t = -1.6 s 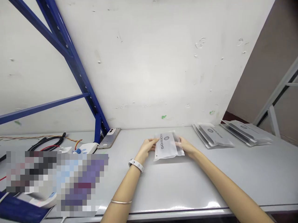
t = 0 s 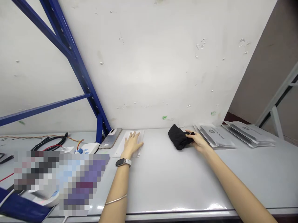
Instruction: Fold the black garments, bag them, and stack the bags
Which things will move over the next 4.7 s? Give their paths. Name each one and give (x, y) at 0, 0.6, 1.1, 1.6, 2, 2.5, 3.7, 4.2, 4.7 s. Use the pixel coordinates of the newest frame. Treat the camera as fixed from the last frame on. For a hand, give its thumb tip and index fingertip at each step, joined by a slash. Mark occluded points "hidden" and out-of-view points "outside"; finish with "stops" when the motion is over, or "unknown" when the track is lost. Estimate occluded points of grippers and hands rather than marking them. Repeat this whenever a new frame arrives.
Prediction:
black fabric garment: (180, 137) (177, 142) (179, 141) (173, 141) (177, 157) (172, 148) (172, 145) stops
left hand: (142, 143)/(139, 133) (165, 148)/(166, 145) (170, 147)/(173, 136) (147, 133)/(145, 131) (142, 134)/(144, 140) unknown
right hand: (186, 135)/(186, 131) (190, 142)/(191, 140) (181, 140)/(177, 133) (188, 132)/(187, 132) (190, 141)/(185, 144) (177, 145)/(177, 140) (165, 147)/(164, 139) (168, 145)/(166, 137) (205, 136)/(207, 135)

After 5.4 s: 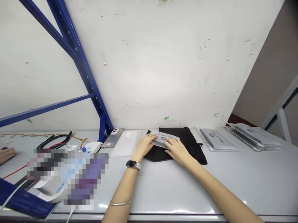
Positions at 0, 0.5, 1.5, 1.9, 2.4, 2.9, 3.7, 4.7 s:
frosted plastic zip bag with logo: (163, 139) (162, 136) (163, 133) (165, 133) (167, 134) (169, 135) (167, 140) (137, 135)
black fabric garment: hidden hidden hidden hidden hidden (168, 141) (175, 144) (173, 142)
left hand: (152, 142)/(159, 136) (147, 138)/(153, 134) (153, 139)/(153, 141) (149, 139)/(148, 141) (157, 139)/(158, 142) (160, 138)/(161, 141) (171, 142)/(170, 145) (126, 129)/(127, 129)
right hand: (168, 147)/(165, 146) (173, 140)/(174, 143) (179, 137)/(176, 140) (183, 135)/(182, 138) (173, 142)/(173, 145) (172, 143)/(173, 147) (171, 143)/(171, 141) (177, 138)/(176, 134)

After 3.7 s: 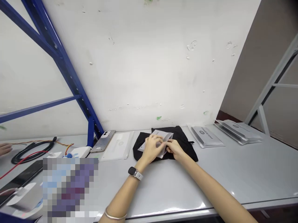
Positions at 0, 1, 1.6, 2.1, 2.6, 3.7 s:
frosted plastic zip bag with logo: (158, 141) (128, 137) (120, 144) (115, 146) stops
black fabric garment: (168, 144) (165, 142) (167, 141) (165, 143) (166, 142) (159, 124)
left hand: (163, 142)/(162, 146) (117, 132)/(118, 132) (115, 137)/(115, 132) (160, 148)/(161, 141) (163, 146)/(162, 140) (133, 132)/(130, 131)
right hand: (164, 143)/(163, 142) (169, 138)/(168, 134) (174, 133)/(173, 132) (174, 137)/(175, 130) (175, 139)/(173, 134) (193, 125)/(195, 125)

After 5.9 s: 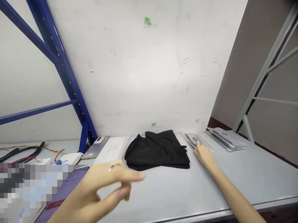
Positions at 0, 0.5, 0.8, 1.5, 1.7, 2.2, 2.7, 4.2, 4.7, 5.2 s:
frosted plastic zip bag with logo: (197, 141) (174, 128) (150, 146) (144, 147) (144, 147) (154, 145) (154, 146) (158, 147) (155, 150) (139, 144)
black fabric garment: hidden hidden hidden hidden hidden hidden hidden (159, 153) (165, 152) (163, 146)
right hand: (198, 149)/(196, 147) (186, 137)/(182, 135) (164, 149)/(160, 150) (162, 154)/(162, 159) (162, 154)/(162, 160) (171, 147)/(171, 153) (172, 150)/(173, 154) (162, 155)/(159, 151) (168, 149)/(161, 145) (168, 146)/(167, 143)

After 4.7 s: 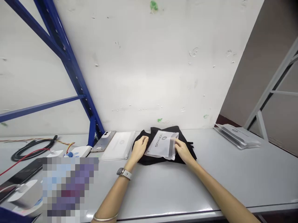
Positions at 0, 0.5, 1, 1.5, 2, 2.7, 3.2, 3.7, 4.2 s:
frosted plastic zip bag with logo: (162, 144) (145, 138) (119, 145) (120, 144) (117, 144) stops
black fabric garment: (171, 147) (169, 141) (175, 144) (174, 144) (173, 143) (170, 142) (169, 137) (164, 144) (163, 122)
left hand: (149, 138)/(150, 140) (134, 133)/(135, 135) (110, 143)/(108, 141) (123, 138)/(123, 135) (138, 140)/(141, 136) (158, 152)/(166, 142) (162, 141)/(165, 138) (136, 139)/(137, 137) (139, 113)/(139, 115)
right hand: (174, 144)/(167, 140) (175, 141)/(174, 139) (181, 137)/(177, 135) (180, 137)/(178, 132) (176, 139)/(174, 130) (176, 142)/(175, 134) (178, 140)/(178, 140) (190, 135)/(193, 134) (186, 107)/(190, 108)

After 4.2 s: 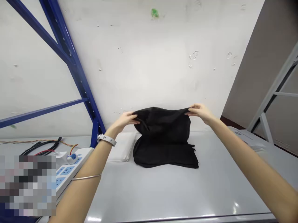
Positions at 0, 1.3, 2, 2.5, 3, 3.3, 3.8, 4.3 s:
black fabric garment: (163, 124) (163, 147) stops
left hand: (140, 115)/(140, 117) (159, 150)/(158, 142) (159, 150)/(158, 142) (159, 150)/(157, 142) (158, 149)/(157, 143) (152, 148)/(156, 148) (153, 152)/(155, 151) (148, 158)/(154, 157)
right hand: (186, 109)/(191, 110) (165, 149)/(163, 142) (165, 150)/(164, 142) (165, 150)/(163, 142) (172, 147)/(168, 148) (175, 146)/(172, 147) (172, 154)/(172, 151) (175, 158)/(174, 157)

